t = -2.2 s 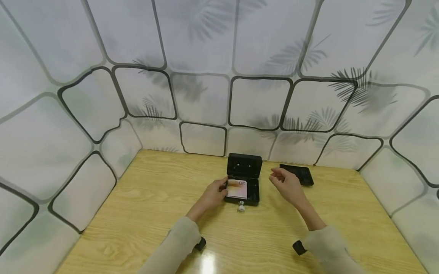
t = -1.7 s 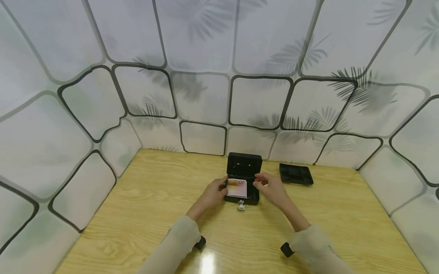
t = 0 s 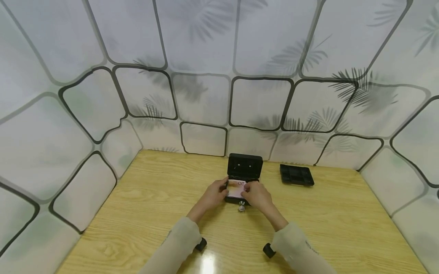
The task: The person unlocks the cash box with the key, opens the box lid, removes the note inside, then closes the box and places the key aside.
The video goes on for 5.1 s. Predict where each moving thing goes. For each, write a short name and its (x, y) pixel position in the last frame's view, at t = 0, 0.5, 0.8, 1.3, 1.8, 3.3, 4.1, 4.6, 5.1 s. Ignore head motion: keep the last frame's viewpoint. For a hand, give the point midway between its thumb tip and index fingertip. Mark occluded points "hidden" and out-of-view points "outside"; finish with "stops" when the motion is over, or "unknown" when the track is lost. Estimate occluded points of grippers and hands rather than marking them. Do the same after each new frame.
orange-brown 20 banknote: (237, 189) (237, 189) (237, 189) (237, 189) (236, 187) (268, 173) (306, 177) (299, 184) (291, 189)
right hand: (242, 191) (245, 193) (245, 193) (243, 189) (239, 188) (273, 176) (311, 181) (305, 187) (296, 192)

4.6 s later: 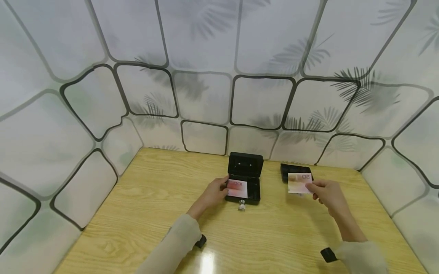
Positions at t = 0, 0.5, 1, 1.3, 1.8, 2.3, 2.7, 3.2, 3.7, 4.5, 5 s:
orange-brown 20 banknote: (300, 183) (292, 189) (283, 192) (279, 193) stops
right hand: (305, 187) (297, 192) (290, 196) (286, 198) (282, 196) (282, 194) (282, 193) (283, 190) (275, 183) (253, 185) (247, 186)

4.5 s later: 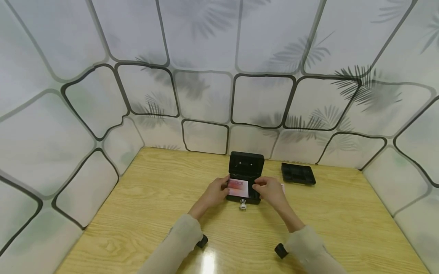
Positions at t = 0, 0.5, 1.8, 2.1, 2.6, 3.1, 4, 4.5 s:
pink 100 banknote: (239, 188) (239, 188) (238, 186) (237, 186) (239, 182) (242, 179) (272, 168) (292, 173)
right hand: (254, 184) (248, 185) (246, 182) (244, 189) (248, 186) (249, 184) (278, 171) (298, 176)

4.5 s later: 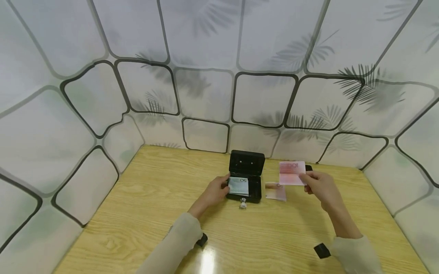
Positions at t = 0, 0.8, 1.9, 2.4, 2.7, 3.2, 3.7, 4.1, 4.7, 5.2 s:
pink 100 banknote: (293, 173) (331, 185) (307, 193) (302, 194) (300, 194) (299, 194) (298, 195) (302, 195) stops
right hand: (299, 176) (338, 187) (313, 196) (308, 198) (305, 198) (304, 198) (308, 193) (301, 186) (273, 180) (255, 183)

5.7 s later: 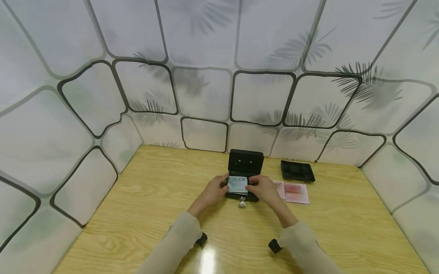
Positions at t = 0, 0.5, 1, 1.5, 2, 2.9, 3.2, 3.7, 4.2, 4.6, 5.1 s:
green 50 banknote: (237, 184) (238, 184) (237, 183) (236, 183) (236, 183) (250, 170) (261, 169) (295, 173) (326, 178) (339, 184) (331, 193)
right hand: (247, 183) (244, 184) (244, 183) (243, 181) (239, 182) (256, 170) (268, 169) (301, 173) (332, 178) (346, 182) (338, 192)

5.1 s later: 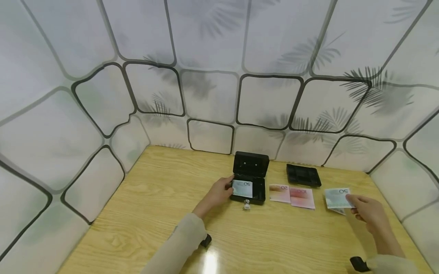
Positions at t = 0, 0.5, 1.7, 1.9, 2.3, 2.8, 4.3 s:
green 50 banknote: (338, 199) (330, 202) (329, 204) (329, 203) (333, 204) stops
right hand: (345, 197) (340, 201) (339, 204) (342, 201) (331, 191) (304, 185) (255, 184)

